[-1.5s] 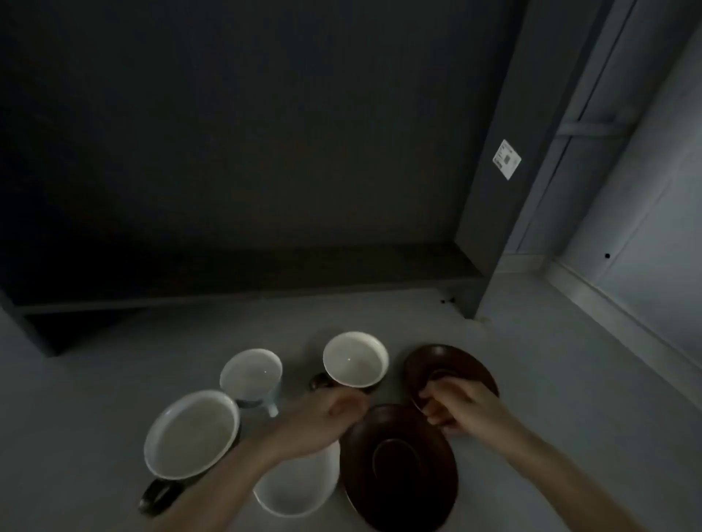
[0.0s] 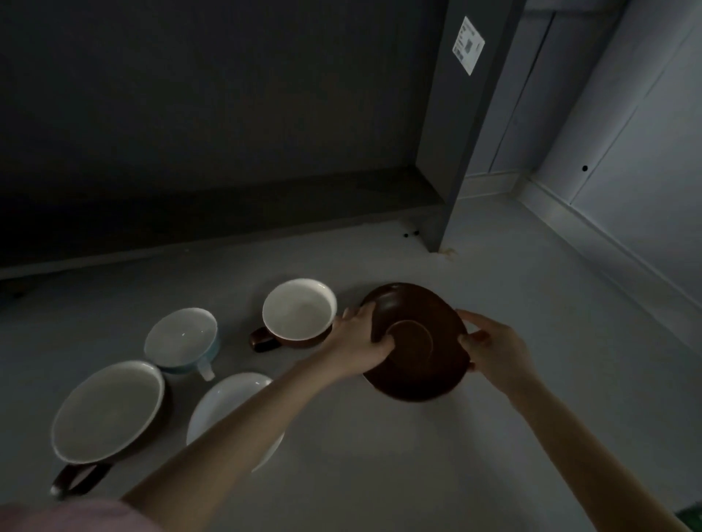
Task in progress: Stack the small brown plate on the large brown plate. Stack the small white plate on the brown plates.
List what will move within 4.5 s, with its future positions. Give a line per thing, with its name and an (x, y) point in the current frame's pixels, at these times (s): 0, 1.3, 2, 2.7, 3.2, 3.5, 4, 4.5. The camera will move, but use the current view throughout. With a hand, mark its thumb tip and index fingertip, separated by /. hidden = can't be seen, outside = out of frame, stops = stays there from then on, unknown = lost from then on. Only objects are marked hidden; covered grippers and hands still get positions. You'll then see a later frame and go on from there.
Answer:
small brown plate: (412, 341) (407, 323) stops
small white plate: (234, 418) (234, 418) (240, 425) (351, 387) (405, 331) (407, 326) stops
left hand: (398, 337)/(378, 305) (330, 373)/(326, 381) (220, 415)/(220, 393) (362, 411)/(324, 337) (410, 367)/(386, 291) (413, 357)/(389, 288) (402, 353)/(383, 291) (302, 307)/(282, 265)
right hand: (461, 333)/(451, 309) (364, 359)/(349, 355) (278, 411)/(275, 398) (385, 368)/(380, 354) (442, 324)/(434, 311) (434, 321)/(434, 317) (426, 319)/(426, 303) (340, 321)/(341, 316)

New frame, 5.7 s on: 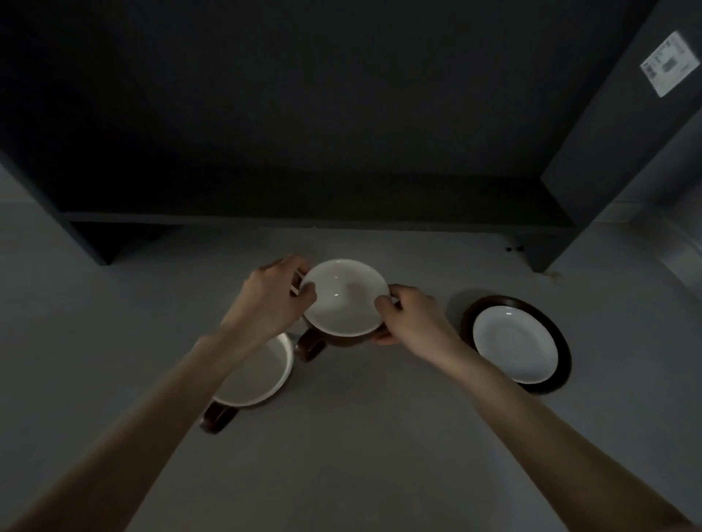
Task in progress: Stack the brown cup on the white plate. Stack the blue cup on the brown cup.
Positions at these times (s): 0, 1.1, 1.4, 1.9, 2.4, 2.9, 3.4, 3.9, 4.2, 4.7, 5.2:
brown cup with white inside: (344, 302) (250, 350) (251, 355) (250, 362) stops
large brown cup with white inside: (252, 371) (252, 371) (252, 371) (252, 371) (252, 371) (252, 371) (252, 371) (252, 371) (252, 371) (252, 371) (245, 392)
blue and white cup: (301, 309) (301, 309) (301, 309) (302, 309) (305, 298) (271, 282) (252, 324) (251, 331) stops
left hand: (317, 280)/(312, 269) (209, 328)/(213, 322) (214, 313)/(225, 311) (265, 296)/(278, 292) (274, 281)/(288, 271) (241, 252)/(256, 244) (223, 289)/(244, 284) (226, 289)/(249, 287) (221, 285)/(243, 289) (205, 404)/(205, 309) (218, 406)/(223, 314)
right hand: (377, 297)/(366, 299) (281, 336)/(278, 353) (301, 317)/(294, 326) (322, 306)/(330, 290) (325, 297)/(320, 277) (286, 279)/(290, 270) (264, 316)/(277, 316) (273, 309)/(288, 339) (291, 302)/(295, 329) (268, 417)/(292, 325) (244, 414)/(282, 330)

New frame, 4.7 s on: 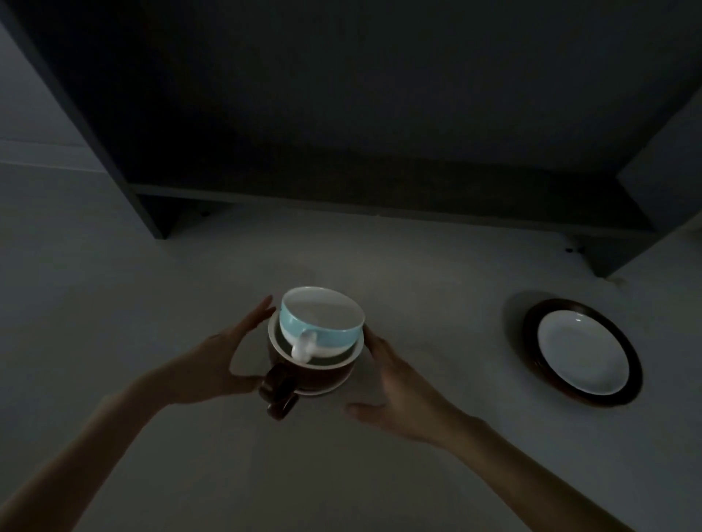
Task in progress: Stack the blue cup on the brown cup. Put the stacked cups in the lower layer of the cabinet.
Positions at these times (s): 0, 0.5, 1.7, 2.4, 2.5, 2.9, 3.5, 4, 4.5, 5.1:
brown cup with white inside: (315, 353) (317, 355) (455, 265) (490, 167) (489, 166) (489, 157) (496, 156) (536, 156) (620, 162) (645, 158)
large brown cup with white inside: (310, 378) (314, 379) (452, 293) (484, 194) (484, 193) (484, 186) (490, 185) (528, 186) (607, 193) (632, 189)
blue and white cup: (321, 320) (322, 321) (465, 230) (499, 131) (498, 131) (500, 119) (507, 115) (549, 117) (638, 125) (664, 120)
left hand: (273, 388)/(273, 292) (293, 392)/(293, 299) (451, 302)/(430, 222) (487, 192)/(464, 121) (487, 190)/(465, 120) (481, 183)/(462, 114) (480, 182)/(483, 100) (521, 184)/(542, 106) (606, 188)/(616, 116) (630, 183)/(643, 113)
right hand: (336, 406)/(358, 314) (315, 402)/(344, 319) (445, 313)/(475, 235) (485, 205)/(520, 130) (485, 204)/(519, 131) (498, 189)/(534, 134) (474, 202)/(489, 184) (515, 205)/(529, 182) (603, 212)/(616, 193) (624, 208)/(639, 189)

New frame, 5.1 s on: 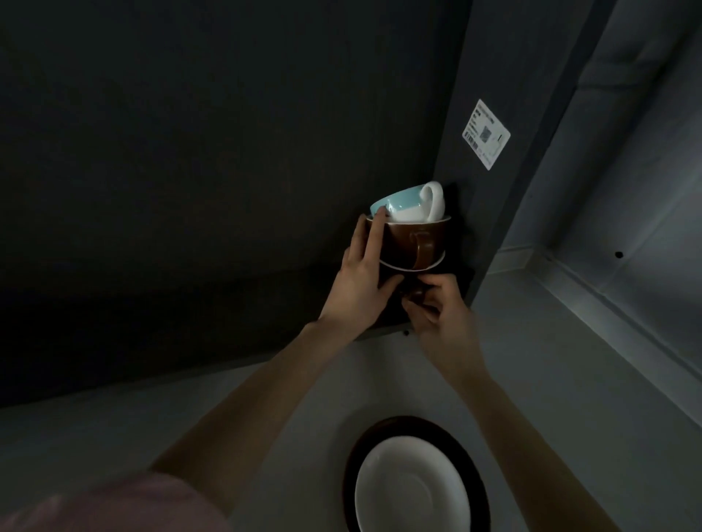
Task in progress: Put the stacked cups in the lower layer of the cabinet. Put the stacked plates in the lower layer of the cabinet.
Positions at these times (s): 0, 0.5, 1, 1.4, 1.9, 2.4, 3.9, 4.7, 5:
small brown plate: (416, 489) (416, 489) (416, 489) (413, 496) (413, 494) (385, 473) (229, 337) (227, 336) (269, 317)
large brown plate: hidden hidden hidden hidden (413, 504) (385, 484) (231, 344) (226, 344) (268, 324)
small white plate: (412, 494) (412, 494) (412, 494) (412, 503) (413, 495) (385, 473) (223, 330) (222, 327) (266, 307)
left hand: (401, 274)/(379, 204) (397, 297)/(373, 226) (368, 420)/(364, 376) (365, 469)/(357, 447) (369, 460)/(357, 441) (339, 435)/(331, 422) (166, 310)/(168, 299) (205, 385)/(180, 298) (255, 363)/(236, 287)
right hand: (406, 301)/(414, 277) (404, 315)/(424, 271) (458, 421)/(458, 385) (452, 480)/(469, 448) (457, 472)/(471, 468) (426, 447)/(439, 445) (266, 299)/(291, 281) (239, 390)/(230, 358) (277, 366)/(271, 339)

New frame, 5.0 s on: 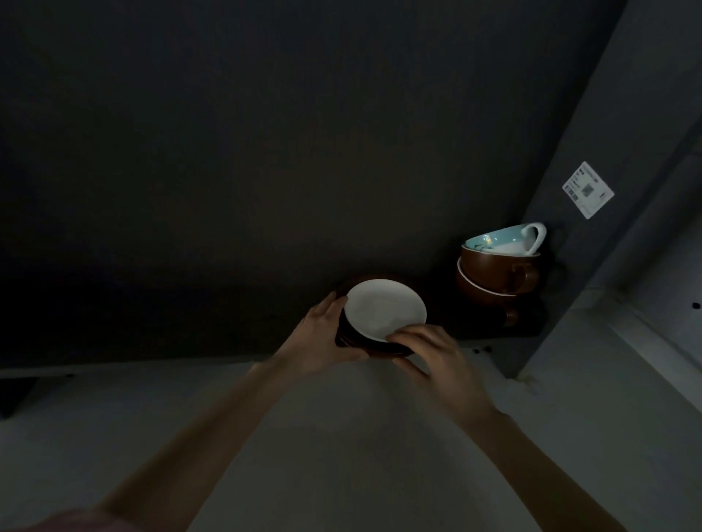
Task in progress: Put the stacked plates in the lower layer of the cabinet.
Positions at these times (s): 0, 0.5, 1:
small brown plate: (383, 318) (417, 311) (419, 310)
large brown plate: (382, 324) (415, 316) (415, 316)
small white plate: (385, 309) (421, 302) (422, 304)
left hand: (369, 353)/(351, 290) (399, 342)/(378, 277) (396, 340)/(376, 281)
right hand: (393, 357)/(384, 335) (429, 348)/(422, 330) (414, 337)/(410, 321)

